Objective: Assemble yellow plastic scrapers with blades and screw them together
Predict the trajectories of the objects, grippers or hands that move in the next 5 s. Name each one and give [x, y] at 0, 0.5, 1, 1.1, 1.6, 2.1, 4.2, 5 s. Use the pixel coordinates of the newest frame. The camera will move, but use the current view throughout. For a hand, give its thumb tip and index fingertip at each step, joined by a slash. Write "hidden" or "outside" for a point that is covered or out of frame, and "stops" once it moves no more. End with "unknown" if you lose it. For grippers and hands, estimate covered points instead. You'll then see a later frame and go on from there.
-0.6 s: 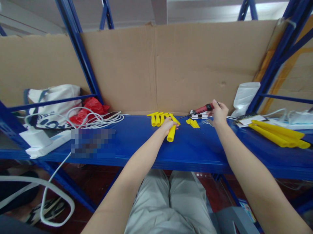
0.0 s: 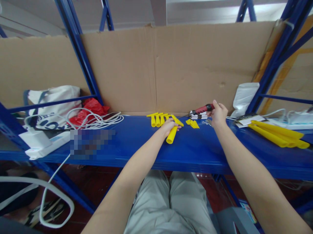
right hand: [213, 98]/[214, 105] [213, 98]/[215, 105] [213, 99]/[213, 103] [212, 100]/[212, 103] [208, 101]/[208, 103] [208, 103]/[208, 103] [207, 101]/[206, 103] [207, 100]/[208, 104]

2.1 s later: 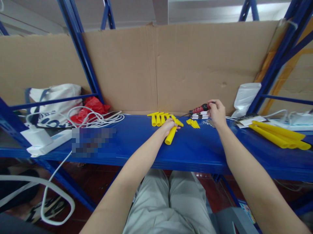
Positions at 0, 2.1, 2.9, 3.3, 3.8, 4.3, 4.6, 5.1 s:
right hand: [209, 103]/[209, 103] [208, 101]/[207, 103] [208, 100]/[209, 104] [208, 100]/[207, 103] [209, 98]/[208, 100] [211, 97]/[213, 103] stops

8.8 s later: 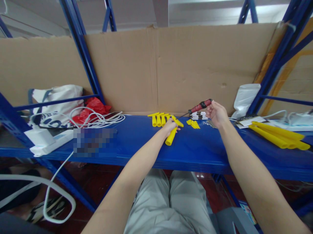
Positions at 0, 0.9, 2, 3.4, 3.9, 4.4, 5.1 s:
yellow plastic scraper: [173, 133] [173, 133] [173, 133] [174, 132] [175, 131] [177, 130] [180, 131]
red and black screwdriver: [198, 107] [199, 110] [200, 109] [197, 128] [197, 131] stops
right hand: [210, 98]/[211, 105] [211, 98]/[208, 104] [208, 99]/[213, 106] [204, 123]/[205, 127] [208, 125]/[209, 125] [207, 122]/[208, 120] [203, 114]/[202, 110]

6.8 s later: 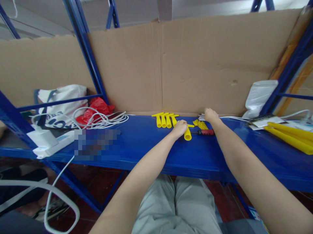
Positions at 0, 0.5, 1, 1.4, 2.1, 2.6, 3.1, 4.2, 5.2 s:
yellow plastic scraper: [187, 133] [187, 132] [187, 132] [187, 132] [187, 132] [187, 132] [188, 132] [172, 123] [182, 120]
black and white label card: hidden [196, 105] [193, 119] [192, 115] [192, 111] [194, 106] [194, 108] [196, 108] [185, 115]
left hand: [185, 124]/[188, 123] [185, 115]/[188, 118] [188, 117]/[189, 122] [185, 118]/[186, 118] [181, 116]/[180, 115] [182, 122]/[181, 122] [190, 127]/[185, 125] [172, 116]/[168, 112] [176, 113]/[176, 113]
right hand: [207, 114]/[205, 112] [200, 106]/[198, 104] [195, 120]/[192, 121] [198, 117]/[198, 109] [202, 110]/[202, 110] [203, 110]/[204, 112] [203, 111]/[202, 112] [205, 109]/[207, 111] [197, 116]/[201, 118]

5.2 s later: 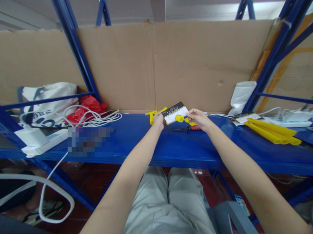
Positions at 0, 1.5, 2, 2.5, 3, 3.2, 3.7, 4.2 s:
yellow plastic scraper: [172, 117] [190, 130] [192, 133] [192, 134] [189, 131] [190, 131] [191, 130] [189, 128]
black and white label card: [175, 112] [178, 114] [177, 121] [176, 122] [175, 121] [176, 120] [178, 117] [177, 114]
left hand: [168, 111]/[167, 111] [176, 114]/[175, 113] [171, 118]/[172, 115] [172, 121]/[172, 116] [168, 118]/[167, 114] [169, 117]/[167, 113] [170, 118]/[168, 113] [167, 113]/[165, 111]
right hand: [185, 113]/[189, 115] [188, 115]/[188, 113] [180, 124]/[181, 115] [178, 127]/[179, 115] [179, 128]/[178, 125] [180, 126]/[178, 123] [181, 125]/[178, 120] [182, 124]/[176, 122]

